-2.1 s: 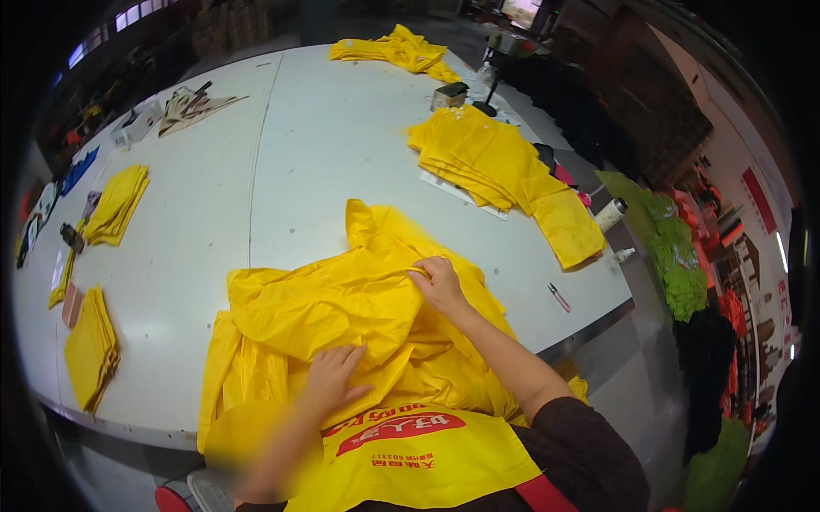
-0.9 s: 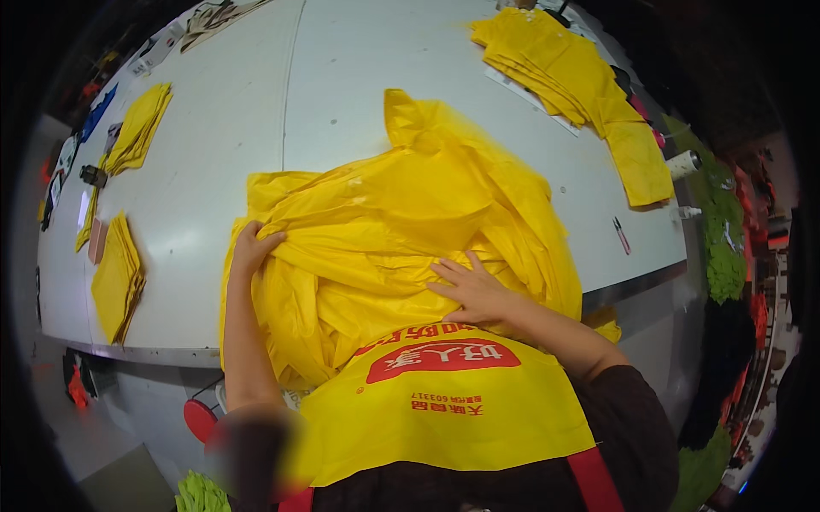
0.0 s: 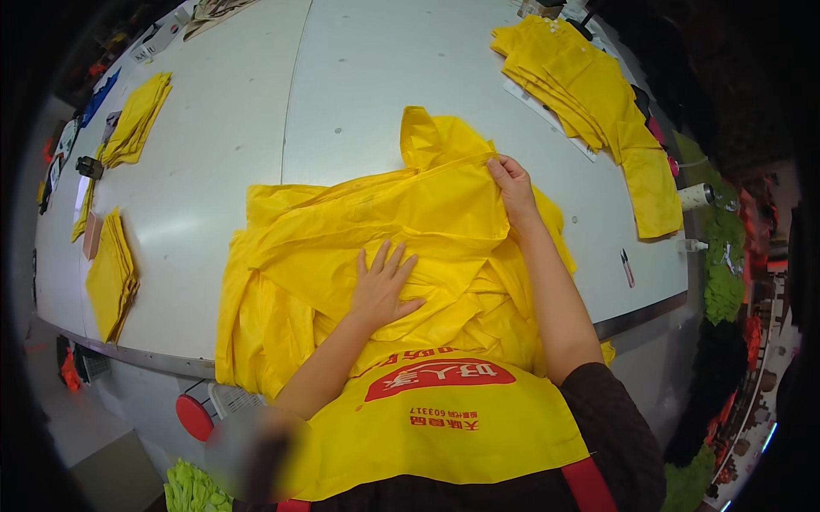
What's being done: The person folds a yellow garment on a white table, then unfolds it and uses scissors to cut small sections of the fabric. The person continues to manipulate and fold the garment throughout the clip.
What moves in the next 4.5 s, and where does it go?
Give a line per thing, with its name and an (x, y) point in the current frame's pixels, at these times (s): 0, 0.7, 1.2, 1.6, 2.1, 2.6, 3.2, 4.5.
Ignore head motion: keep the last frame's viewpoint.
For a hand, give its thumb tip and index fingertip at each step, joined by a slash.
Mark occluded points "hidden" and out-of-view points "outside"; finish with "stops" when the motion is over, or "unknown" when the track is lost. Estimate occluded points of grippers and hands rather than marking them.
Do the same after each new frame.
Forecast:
large yellow hooded jacket: (391, 250) (391, 254) (380, 260) (389, 261) (389, 263) (390, 265) (392, 267) (393, 260)
small pink thread scissors: (628, 268) (628, 268) (628, 268) (628, 268) (628, 268) (618, 257) (604, 241) (434, 221)
left hand: (422, 300)/(412, 257) (423, 298)/(413, 258) (443, 213)/(439, 205) (409, 224)/(413, 224) (411, 225)/(407, 214) (403, 224)/(394, 217) (403, 221)/(393, 213) (414, 236)/(406, 226)
right hand: (490, 160)/(483, 159) (478, 169)/(471, 152) (443, 209)/(444, 181) (429, 232)/(429, 205) (424, 207)/(423, 207) (615, 247)/(629, 241) (612, 234)/(605, 231) (440, 230)/(441, 223)

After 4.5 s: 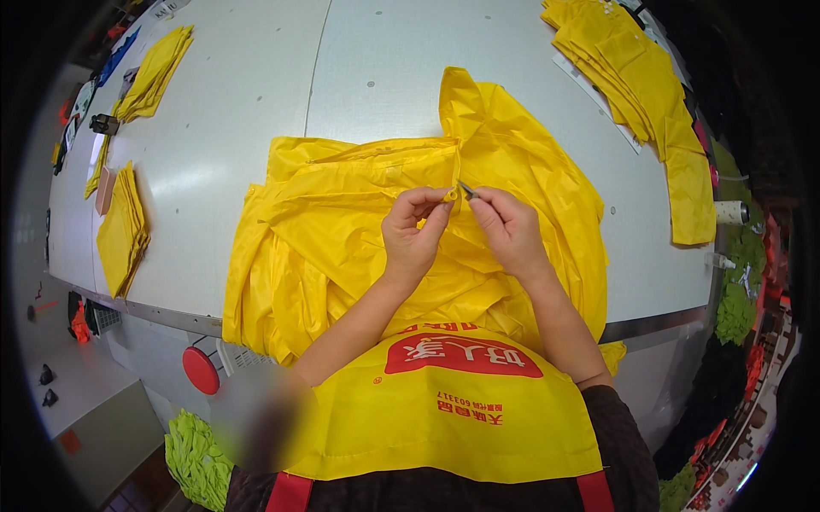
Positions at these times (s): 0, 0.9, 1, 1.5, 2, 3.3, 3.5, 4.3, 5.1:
large yellow hooded jacket: (420, 230) (393, 234) (380, 235) (365, 241) (367, 242) (408, 237) (408, 234) (410, 225) (393, 236)
small pink thread scissors: (471, 193) (468, 220) (433, 219) (337, 158) (323, 157) (621, 244) stops
left hand: (446, 207)/(439, 195) (278, 194)/(285, 209) (285, 201)/(285, 199) (314, 207)/(307, 198) (332, 208)/(326, 195) (258, 226)/(259, 220) (246, 215)/(248, 214) (429, 247)/(408, 197) (294, 223)/(276, 216)
right hand: (476, 204)/(477, 196) (469, 217)/(475, 214) (432, 222)/(436, 216) (347, 173)/(346, 167) (328, 172)/(335, 173) (435, 305)/(428, 256) (438, 306)/(428, 258) (513, 187)/(517, 173) (419, 227)/(414, 194)

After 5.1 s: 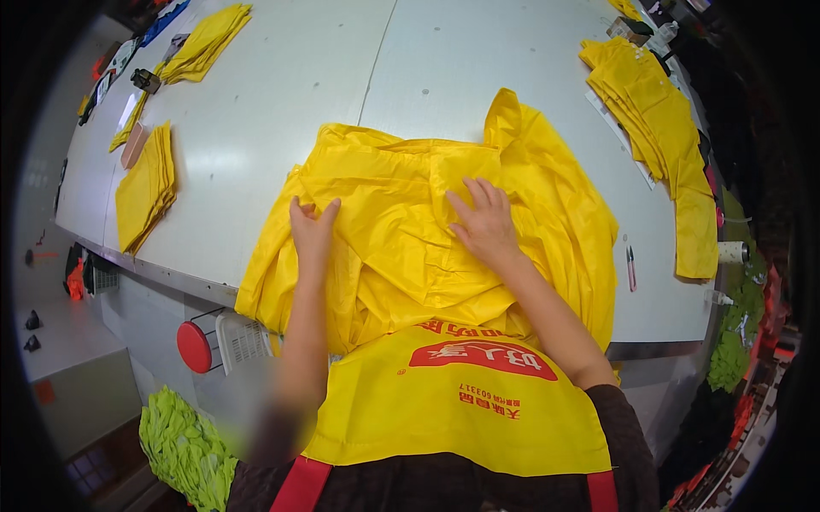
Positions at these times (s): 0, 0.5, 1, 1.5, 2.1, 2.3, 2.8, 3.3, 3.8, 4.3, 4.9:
large yellow hooded jacket: (429, 230) (431, 242) (433, 245) (431, 246) (432, 250) (434, 249) (433, 249) (436, 239) (434, 244) (434, 247) (433, 238)
left hand: (337, 202)/(319, 194) (427, 223)/(447, 198) (431, 230)/(433, 218) (417, 224)/(411, 208) (433, 233)/(426, 227) (434, 229)/(424, 221) (432, 223)/(422, 221) (437, 224)/(435, 214) (437, 225)/(437, 218) (438, 221)/(435, 211) (437, 197)/(428, 188)
right hand: (454, 226)/(454, 195) (454, 234)/(450, 208) (480, 257)/(485, 255) (458, 239)/(458, 209) (451, 240)/(446, 226) (452, 242)/(448, 231) (447, 227)/(446, 218) (464, 190)/(464, 182) (476, 173)/(474, 172) (461, 220)/(453, 203) (456, 207)/(452, 200)

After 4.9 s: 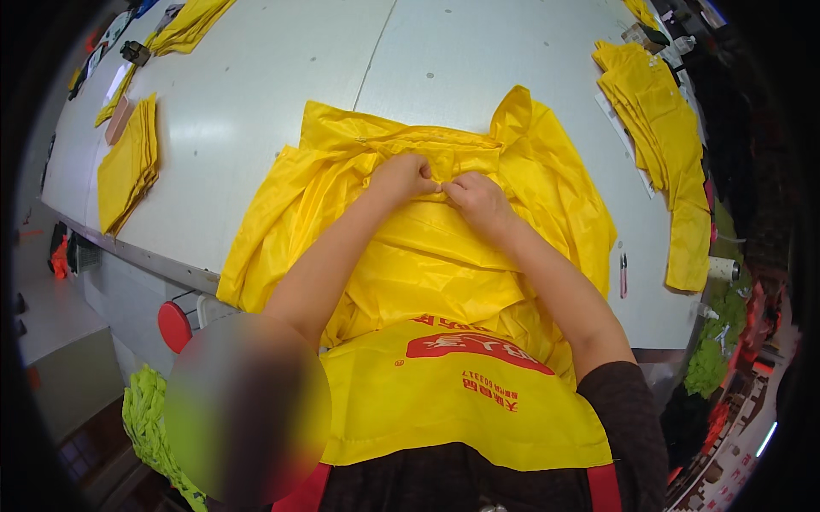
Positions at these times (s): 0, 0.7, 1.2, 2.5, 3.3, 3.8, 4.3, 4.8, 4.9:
large yellow hooded jacket: (427, 230) (428, 225) (424, 218) (415, 211) (436, 210) (439, 217) (433, 216) (418, 214) (416, 212)
left hand: (434, 189)/(426, 177) (427, 179)/(428, 163) (425, 155)/(427, 145) (432, 150)/(431, 137) (467, 144)/(460, 135) (491, 146)/(477, 149) (458, 138)/(459, 127) (340, 123)/(326, 121) (333, 117)/(336, 120)
right hand: (453, 201)/(449, 193) (445, 176)/(447, 169) (439, 160)/(446, 154) (405, 118)/(406, 114) (490, 130)/(492, 129) (501, 124)/(502, 124) (494, 145)/(493, 142) (388, 142)/(385, 135) (383, 143)/(384, 139)

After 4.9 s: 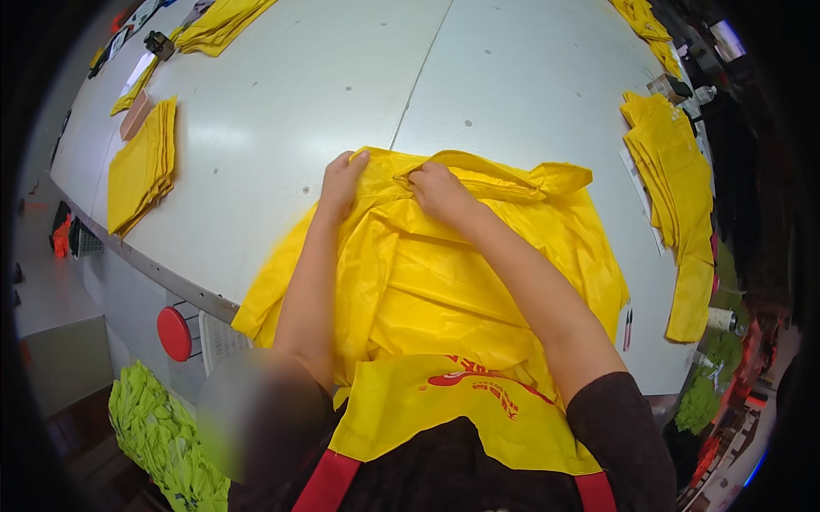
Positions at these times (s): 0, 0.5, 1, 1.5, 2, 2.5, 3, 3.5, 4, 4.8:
large yellow hooded jacket: (441, 262) (440, 265) (450, 262) (442, 267) (435, 274) (431, 275) (451, 269) (476, 269) (479, 288) (469, 295)
small pink thread scissors: (628, 330) (628, 330) (628, 330) (628, 318) (653, 316) (565, 250) (615, 220) (609, 240) (620, 246) (616, 219)
left hand: (365, 156)/(367, 157) (355, 155)/(351, 166) (339, 153)/(323, 145) (300, 215)/(295, 216) (321, 219)/(312, 217) (313, 190)/(314, 191) (390, 161)/(387, 160) (541, 174)/(541, 164) (529, 230)/(552, 230) (532, 234)/(542, 223)
right hand: (414, 189)/(415, 184) (410, 171)/(416, 173) (562, 205)/(565, 201) (626, 319)/(634, 323) (652, 313)/(649, 303) (562, 241)/(555, 251) (606, 218)/(604, 215) (587, 232)/(588, 228) (600, 238)/(601, 232) (581, 219)/(582, 220)

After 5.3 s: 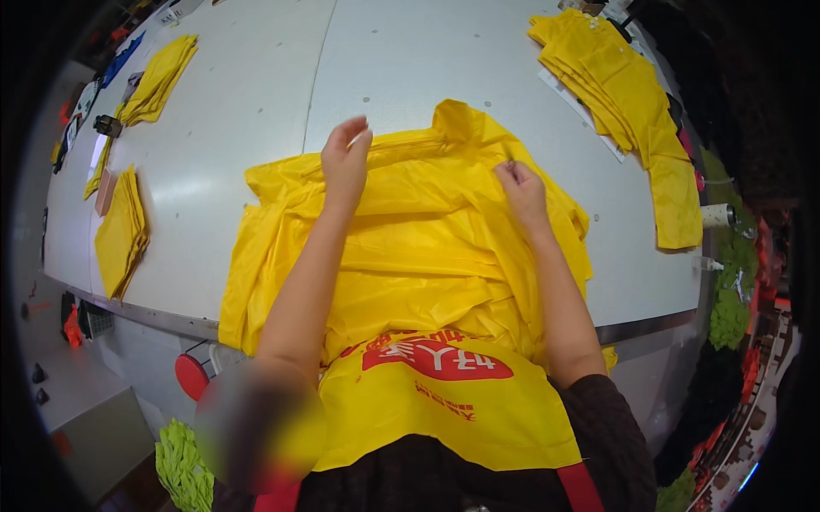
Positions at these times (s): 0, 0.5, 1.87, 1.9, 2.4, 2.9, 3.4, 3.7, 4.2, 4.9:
large yellow hooded jacket: (410, 243) (396, 245) (393, 219) (393, 213) (372, 204) (358, 205) (381, 214) (372, 216) (360, 191) (335, 198)
small pink thread scissors: (510, 160) (575, 199) hidden hidden hidden (396, 286) (520, 321) (565, 331) (325, 171) (337, 225)
left hand: (365, 135)/(359, 122) (257, 304)/(235, 284) (74, 115)/(81, 92) (101, 96)/(104, 78) (240, 282)/(219, 274) (353, 300)/(350, 291) (314, 347)/(292, 318) (243, 304)/(244, 297) (233, 194)/(251, 178) (234, 218)/(232, 208)
right hand: (497, 168)/(498, 173) (551, 214)/(572, 219) unknown

